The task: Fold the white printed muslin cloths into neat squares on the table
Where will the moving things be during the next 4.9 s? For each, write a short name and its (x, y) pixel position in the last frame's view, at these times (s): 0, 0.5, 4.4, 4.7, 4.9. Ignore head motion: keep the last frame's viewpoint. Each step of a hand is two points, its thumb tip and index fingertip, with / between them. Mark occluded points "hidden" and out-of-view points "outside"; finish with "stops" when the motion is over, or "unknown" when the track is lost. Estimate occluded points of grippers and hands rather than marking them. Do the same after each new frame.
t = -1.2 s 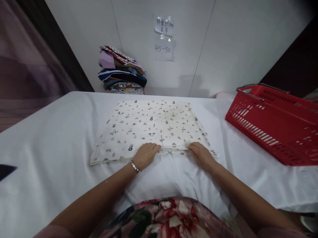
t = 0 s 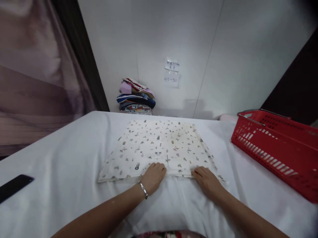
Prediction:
right hand: (198, 176)/(192, 174) (202, 182)/(192, 180) (197, 140)/(199, 136) (205, 156)/(205, 149) (211, 164)/(213, 159)

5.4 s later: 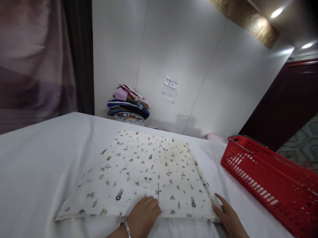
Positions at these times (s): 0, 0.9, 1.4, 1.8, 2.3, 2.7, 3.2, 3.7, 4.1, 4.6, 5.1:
white printed muslin cloth: (148, 169) (167, 177) (163, 173) (162, 172) (155, 173) (149, 174) (149, 172) (147, 173) stops
left hand: (154, 213)/(158, 216) (134, 213)/(135, 211) (77, 210)/(83, 208) (72, 204)/(66, 197) (74, 204)/(75, 203) (74, 202)/(75, 203) (76, 200)/(73, 208) (76, 201)/(71, 212) (77, 206)/(77, 209) (73, 201)/(70, 210) (66, 201)/(74, 209)

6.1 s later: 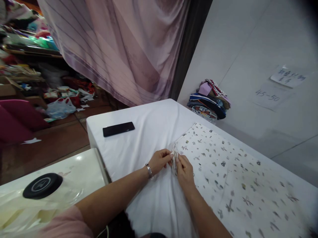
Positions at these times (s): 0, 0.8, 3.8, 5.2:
white printed muslin cloth: (235, 178) (235, 178) outside hidden
left hand: (175, 155)/(173, 158) (174, 154)/(171, 157) (205, 214)/(191, 213) unknown
right hand: (177, 159)/(172, 157) (177, 159)/(171, 163) outside unknown

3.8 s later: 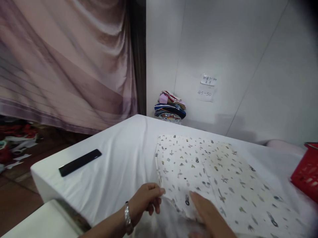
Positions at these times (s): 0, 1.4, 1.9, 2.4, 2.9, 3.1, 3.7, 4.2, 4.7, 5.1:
white printed muslin cloth: (211, 177) hidden (234, 137) (220, 117) (197, 149) (198, 153) (198, 160) (194, 157) stops

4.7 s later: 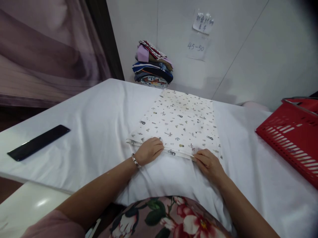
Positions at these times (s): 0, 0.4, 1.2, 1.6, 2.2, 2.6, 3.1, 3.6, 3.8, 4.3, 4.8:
left hand: (163, 149)/(164, 150) (165, 153)/(166, 150) (165, 149)/(167, 149) (167, 132)/(169, 133) (165, 149)/(166, 148) (163, 148)/(168, 148) (162, 151)/(167, 152) (160, 150)/(167, 151) stops
right hand: (196, 159)/(191, 158) (195, 161)/(191, 157) (197, 159)/(191, 154) (206, 143)/(199, 138) (200, 160)/(192, 155) (201, 161)/(193, 154) (206, 164)/(197, 158) (228, 170)/(220, 163) (234, 164)/(229, 164) (222, 162)/(226, 167) (219, 164)/(224, 169)

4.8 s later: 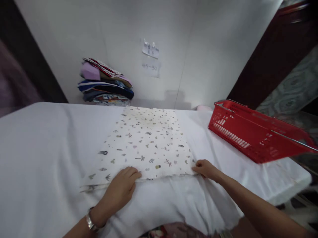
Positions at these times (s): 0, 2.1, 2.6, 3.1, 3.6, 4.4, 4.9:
white printed muslin cloth: (146, 141) (147, 150) (149, 149) (146, 148) stops
left hand: (131, 182)/(142, 178) (117, 192)/(121, 191) (84, 202)/(92, 193) (87, 195)/(93, 190) (83, 201)/(86, 196) (82, 202)/(88, 195) (80, 205)/(84, 201)
right hand: (193, 168)/(198, 172) (178, 180)/(172, 174) (106, 191)/(101, 190) (100, 190)/(99, 194) (98, 191)/(95, 196) (95, 197)/(93, 201) (96, 199)/(93, 202)

